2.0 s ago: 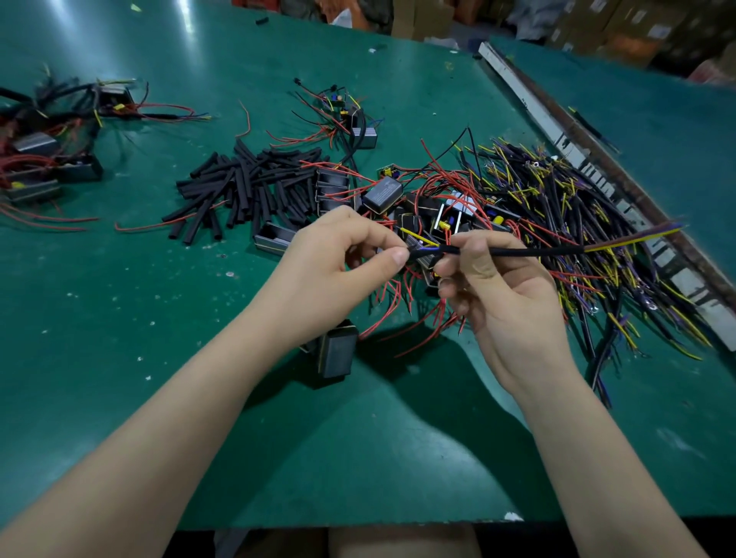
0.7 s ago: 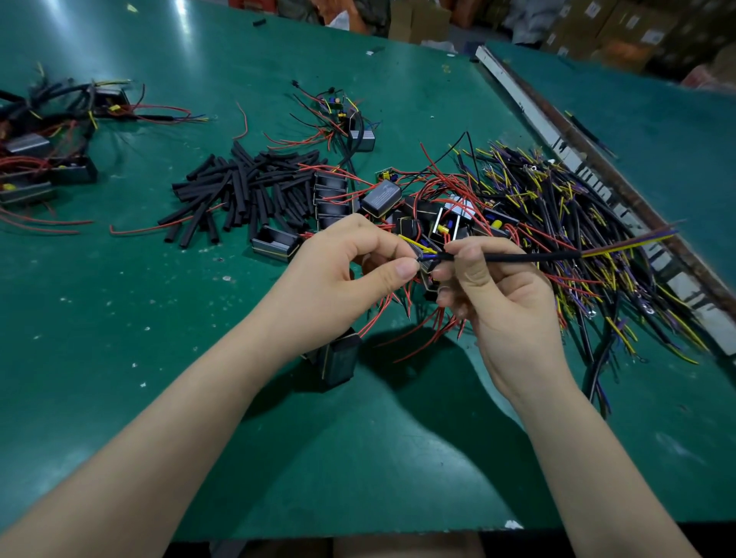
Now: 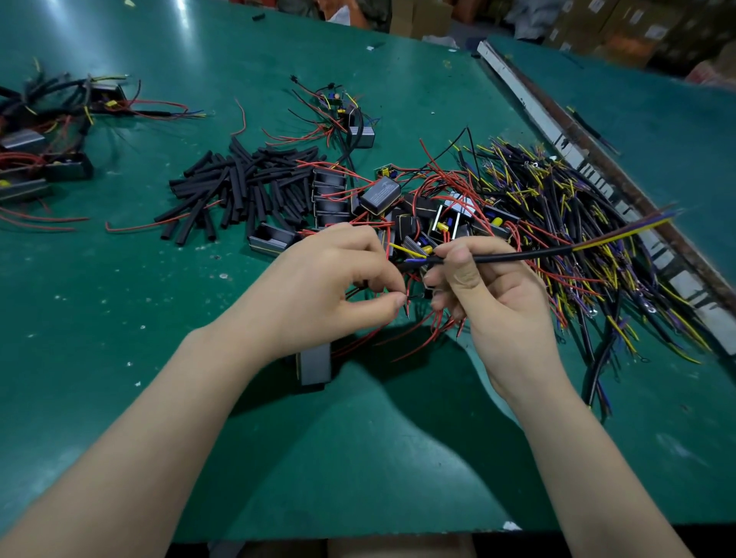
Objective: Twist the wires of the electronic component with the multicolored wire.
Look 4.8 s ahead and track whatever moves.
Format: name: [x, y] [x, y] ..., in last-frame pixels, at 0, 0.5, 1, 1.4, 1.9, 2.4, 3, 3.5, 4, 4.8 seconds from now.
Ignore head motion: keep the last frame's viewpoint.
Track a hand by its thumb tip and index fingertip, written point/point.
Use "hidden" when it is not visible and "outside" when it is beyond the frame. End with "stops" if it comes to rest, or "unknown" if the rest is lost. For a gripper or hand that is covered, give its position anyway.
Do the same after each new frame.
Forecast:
black electronic component with red wires: [314, 362] [325, 365] [337, 364] [337, 362] [337, 365] [340, 368] [340, 375] stops
black-sleeved multicolored wire: [538, 253] [538, 252] [529, 248] [551, 264] [536, 271] [523, 279] [506, 284] [520, 283] [532, 282] [477, 305]
left hand: [404, 291]/[398, 291] [401, 271]/[404, 277] [406, 270]/[409, 270] [399, 258]/[400, 260] [401, 265]/[401, 267] [403, 270]/[405, 271] [407, 280]/[404, 279] [410, 285]/[409, 289] [409, 279]/[405, 280] [406, 283]/[403, 285]
right hand: [452, 245]/[438, 253] [464, 250]/[455, 255] [466, 245]/[449, 256] [455, 249]/[458, 256] [438, 254]/[419, 287] [419, 274]/[408, 271] [412, 290]/[414, 296] [429, 270]/[417, 280] [438, 261]/[422, 260] [435, 281]/[423, 275]

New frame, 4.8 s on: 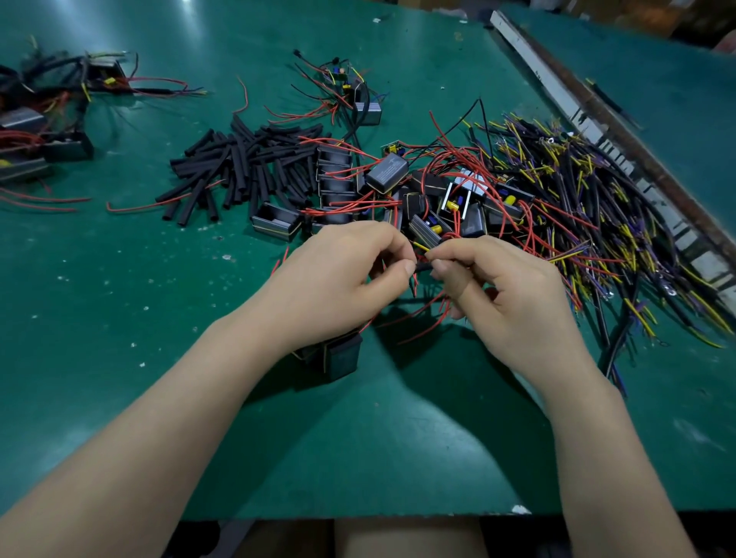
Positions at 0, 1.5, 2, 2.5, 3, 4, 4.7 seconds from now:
black electronic component with red wires: [339, 354] [341, 355] [342, 352] [335, 354] [332, 356] [332, 362] [325, 364]
black-sleeved multicolored wire: [488, 284] [554, 266] [488, 272] [451, 276] [471, 279] [489, 284] [484, 284]
left hand: [413, 261]/[410, 264] [422, 261]/[420, 262] [425, 260]/[427, 269] [426, 265]/[420, 265] [424, 265]/[426, 277] [434, 273]/[434, 275] [429, 260]/[429, 269]
right hand: [443, 259]/[430, 253] [446, 238]/[437, 267] [465, 241]/[457, 248] [446, 239]/[438, 266] [481, 232]/[471, 234] [447, 272]/[447, 271] [445, 276]/[447, 276]

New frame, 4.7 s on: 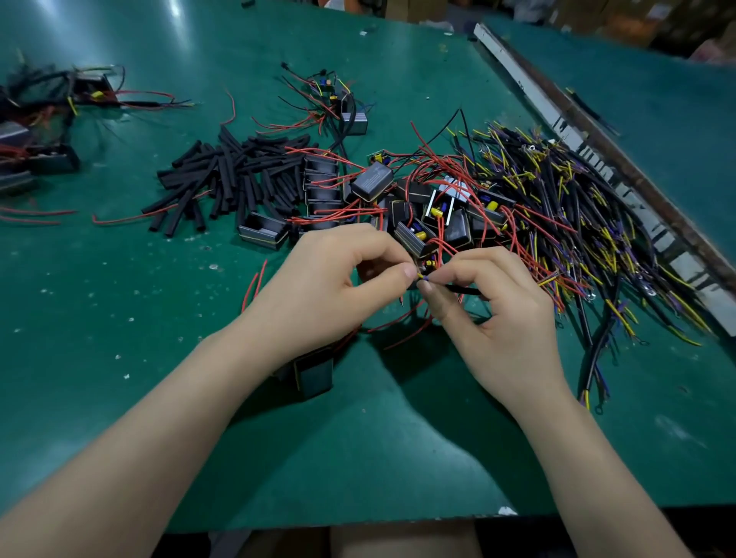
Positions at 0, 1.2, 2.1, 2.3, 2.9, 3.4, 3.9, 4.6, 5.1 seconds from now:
black electronic component with red wires: [312, 373] [308, 377] [305, 371] [299, 359] [301, 352] [303, 350] [301, 350] stops
black-sleeved multicolored wire: [467, 290] [469, 297] [452, 276] [529, 329] [447, 257] [445, 259] stops
left hand: [412, 267]/[413, 276] [405, 270]/[407, 268] [390, 270]/[381, 273] [381, 256]/[376, 256] [383, 242]/[378, 243] [390, 242]/[385, 240] [385, 237]/[383, 238] [377, 238]/[378, 240] [379, 244]/[380, 244]
right hand: [429, 283]/[432, 283] [424, 281]/[429, 283] [413, 278]/[412, 277] [399, 260]/[393, 259] [399, 251]/[400, 252] stops

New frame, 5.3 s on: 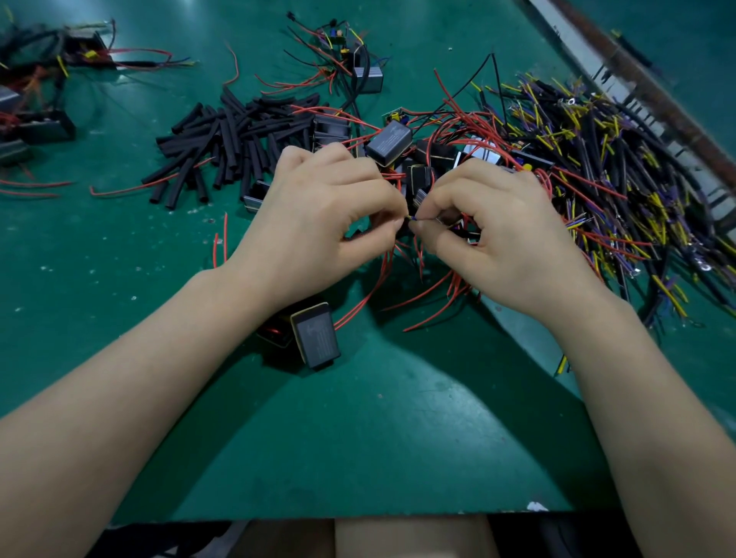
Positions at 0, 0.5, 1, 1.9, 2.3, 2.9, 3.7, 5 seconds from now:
black electronic component with red wires: [309, 333] [305, 333] [306, 324] [319, 310] [331, 309] [327, 312] [319, 317] [315, 319]
black-sleeved multicolored wire: [468, 232] [464, 237] [470, 229] [467, 215] [472, 210] [459, 215] [450, 225] [442, 253]
left hand: [401, 210]/[398, 212] [405, 215]/[402, 213] [394, 227]/[373, 227] [404, 207]/[390, 210] [404, 200]/[403, 197] [394, 200]/[392, 199] [400, 194]/[393, 210] [394, 184]/[384, 211]
right hand: [421, 222]/[421, 223] [418, 227]/[414, 228] [418, 217]/[420, 218] [405, 205]/[410, 201] [406, 196]/[420, 192] [404, 199]/[409, 196] [399, 197]/[417, 207] [405, 214]/[402, 220]

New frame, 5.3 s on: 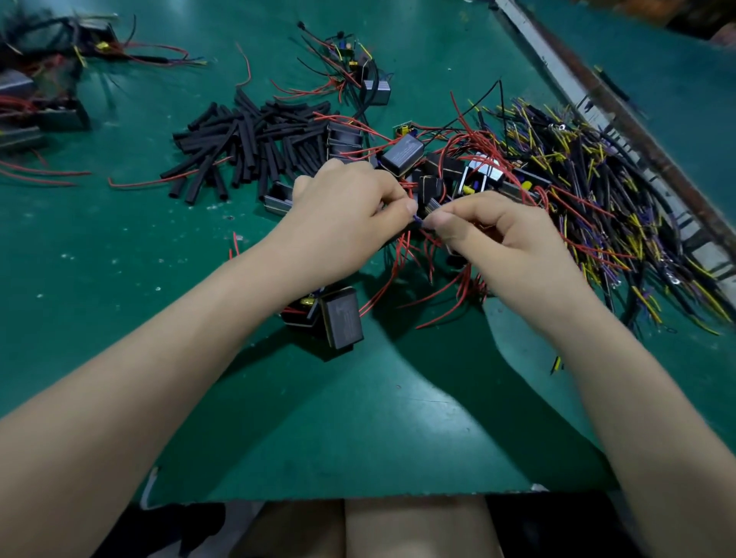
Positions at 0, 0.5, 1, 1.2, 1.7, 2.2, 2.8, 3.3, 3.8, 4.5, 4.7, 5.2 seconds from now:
black electronic component with red wires: [335, 315] [333, 315] [331, 314] [319, 307] [329, 309] [360, 314] [363, 316] [362, 313] [360, 307] [350, 297] [350, 300] [348, 305]
black-sleeved multicolored wire: [457, 258] [456, 256] [457, 247] [452, 248] [473, 236] [469, 232] [476, 235] [490, 229] [482, 232] [481, 237] stops
left hand: [417, 191]/[402, 219] [420, 184]/[412, 206] [410, 193]/[399, 222] [414, 189]/[399, 213] [421, 199]/[415, 231] [433, 216]/[435, 217] [433, 215]/[415, 209] [437, 214]/[423, 205] [428, 200]/[421, 203] [429, 192]/[426, 205] [427, 193]/[421, 197] [431, 202]/[435, 206]
right hand: [433, 213]/[426, 220] [420, 211]/[414, 201] [421, 213]/[418, 218] [413, 215]/[404, 214] [424, 210]/[421, 211] [438, 193]/[436, 206] [445, 204]/[433, 211] [448, 199]/[438, 204] [446, 202]/[437, 207] [432, 215]/[439, 201] [437, 219]/[435, 206] [440, 219]/[435, 223]

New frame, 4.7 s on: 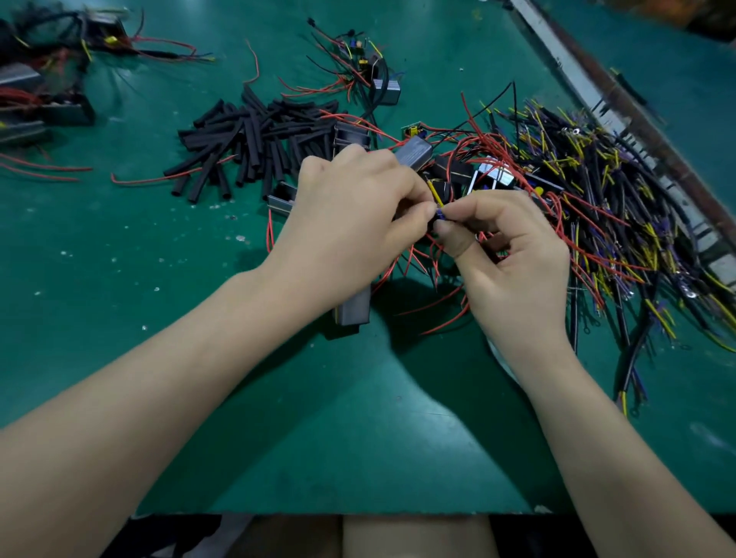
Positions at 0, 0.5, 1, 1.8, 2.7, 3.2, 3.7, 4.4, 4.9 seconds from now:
black electronic component with red wires: [352, 307] [350, 313] [359, 327] [343, 305] [344, 307] [345, 308] [334, 308] [333, 313] [339, 297]
black-sleeved multicolored wire: [491, 247] [487, 246] [493, 245] [492, 245] [472, 270] [494, 249] [480, 252] [491, 261] [498, 250]
left hand: [435, 199]/[429, 203] [439, 209]/[443, 212] [438, 208]/[445, 205] [428, 210]/[444, 221] [444, 211]/[437, 213] [447, 198]/[430, 217] [442, 208]/[427, 228] [431, 226]/[419, 218] [424, 229]/[399, 217]
right hand: [445, 225]/[443, 213] [448, 226]/[442, 230] [444, 224]/[445, 211] [435, 241]/[474, 192] [441, 238]/[474, 180] [446, 230]/[482, 193] [448, 227]/[454, 209] [439, 241]/[457, 222] [454, 227]/[455, 220]

